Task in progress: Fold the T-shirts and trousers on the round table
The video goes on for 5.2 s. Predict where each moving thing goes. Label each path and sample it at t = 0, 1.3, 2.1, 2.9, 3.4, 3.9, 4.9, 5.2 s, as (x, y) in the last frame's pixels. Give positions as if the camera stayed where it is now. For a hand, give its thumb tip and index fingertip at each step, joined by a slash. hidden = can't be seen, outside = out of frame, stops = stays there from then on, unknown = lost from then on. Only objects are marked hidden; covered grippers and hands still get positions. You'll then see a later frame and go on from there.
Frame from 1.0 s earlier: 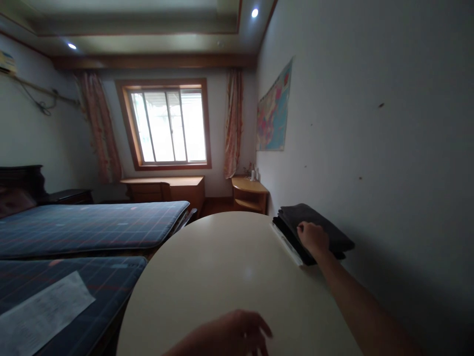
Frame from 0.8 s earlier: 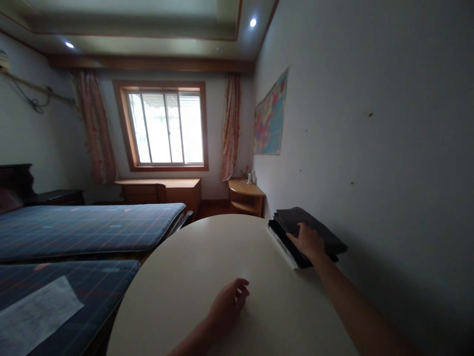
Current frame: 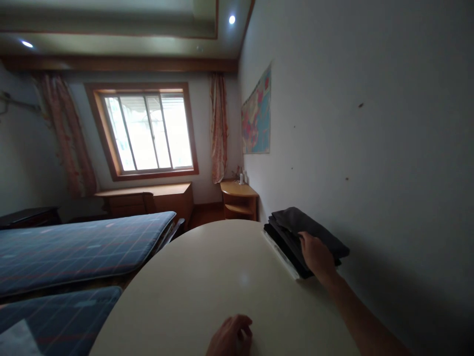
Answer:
dark gray T-shirt: (311, 231) outside (229, 274) outside outside outside outside outside
left hand: (244, 343)/(250, 326) outside/(198, 325) (114, 177)/(130, 192) outside (133, 289)/(139, 308) outside (207, 193)/(219, 192) (195, 193)/(207, 190)
right hand: (302, 237)/(299, 234) outside/(297, 354) (389, 185)/(371, 169) (282, 343)/(276, 326) (324, 272)/(310, 263) (293, 339)/(282, 308) (255, 304)/(252, 278) (273, 267)/(262, 262)

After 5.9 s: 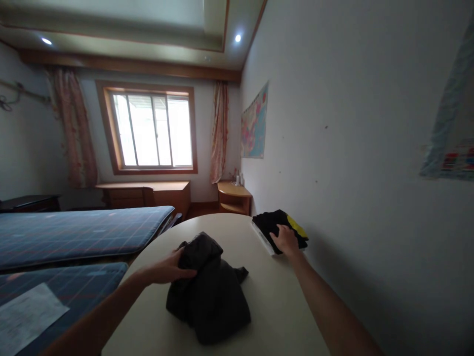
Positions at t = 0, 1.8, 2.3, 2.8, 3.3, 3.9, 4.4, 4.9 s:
dark gray T-shirt: (207, 292) (202, 333) stops
black T-shirt with yellow and white print: (281, 227) (231, 210) (236, 261) (216, 276) (225, 262) (248, 241) (245, 233) hidden
left hand: (196, 267)/(197, 246) (198, 124)/(200, 137) (248, 202)/(245, 206) (228, 192)/(231, 200) (226, 199)/(224, 183) (221, 158)/(223, 171) (251, 206)/(248, 170) unknown
right hand: (272, 233)/(274, 227) (289, 176)/(289, 172) (254, 169)/(253, 165) (240, 235)/(245, 217) (272, 194)/(277, 199) (282, 171)/(282, 175) (252, 152)/(249, 151) (254, 190)/(253, 185)

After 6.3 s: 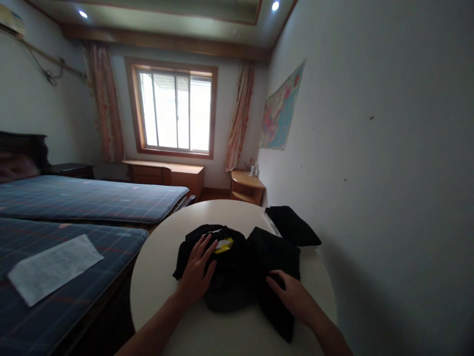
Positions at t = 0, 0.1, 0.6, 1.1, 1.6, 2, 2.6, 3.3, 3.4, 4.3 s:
black trousers: (274, 272) (273, 271) (277, 279) (276, 317) (266, 311) (269, 300) (245, 283) (286, 316) (287, 324) (220, 244)
left hand: (213, 259)/(218, 240) (212, 259)/(217, 241) (217, 265)/(224, 245) (252, 257)/(255, 257) (243, 292)/(236, 252) (255, 250)/(253, 243) (239, 227)/(239, 206) (263, 273)/(258, 227) (274, 284)/(273, 241) (231, 221)/(233, 218)
right hand: (267, 280)/(267, 277) (272, 285)/(271, 279) (300, 268)/(294, 264) (268, 277)/(274, 261) (287, 266)/(279, 276) (262, 280)/(278, 256) (246, 318)/(250, 286) (312, 226)/(287, 229) (294, 217)/(278, 223) (288, 228)/(290, 226)

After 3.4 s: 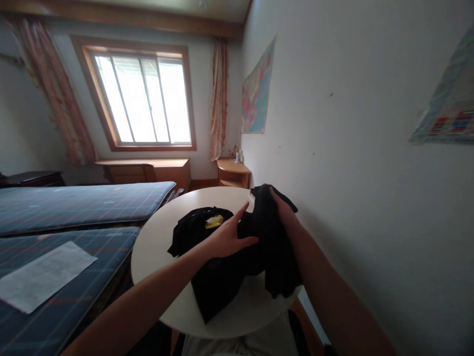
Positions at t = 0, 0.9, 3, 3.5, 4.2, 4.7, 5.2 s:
black trousers: (253, 249) (205, 216) (197, 235) (197, 235) hidden hidden hidden
black garment: (274, 199) (274, 199) (251, 167) (221, 101) (208, 244) (207, 252) (207, 252)
white T-shirt: hidden hidden (284, 204) (284, 204) (284, 204) (268, 200) (268, 189)
left hand: (255, 240)/(253, 209) (217, 200)/(219, 198) (243, 119)/(232, 122) (188, 71)/(180, 63) (210, 237)/(216, 215) (217, 242)/(218, 219) (205, 203)/(210, 196)
right hand: (268, 187)/(257, 194) (271, 202)/(273, 201) (259, 166)/(264, 160) (265, 56)/(264, 71) (246, 213)/(238, 211) (269, 204)/(268, 206) (284, 159)/(282, 161)

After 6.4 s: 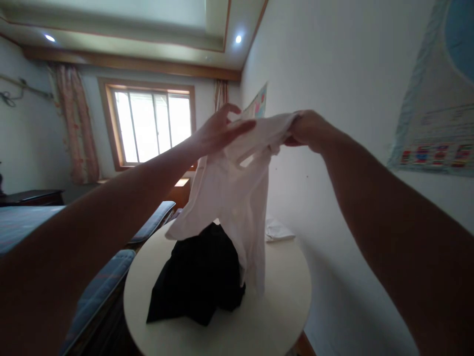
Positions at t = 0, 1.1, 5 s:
white T-shirt: (231, 188) (208, 231) (207, 240)
off-white trousers: (278, 231) (278, 231) (279, 221)
left hand: (241, 126)/(239, 119) (220, 208)/(218, 201) (267, 180)/(267, 182)
right hand: (280, 113)/(278, 116) (227, 226)/(217, 214) unknown

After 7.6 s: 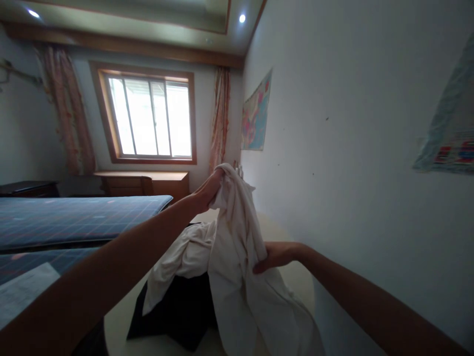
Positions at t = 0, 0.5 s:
off-white trousers: (244, 262) (272, 201)
left hand: (229, 164)/(237, 180) (255, 199)/(257, 200)
right hand: (258, 276)/(247, 265) (276, 171)/(275, 159)

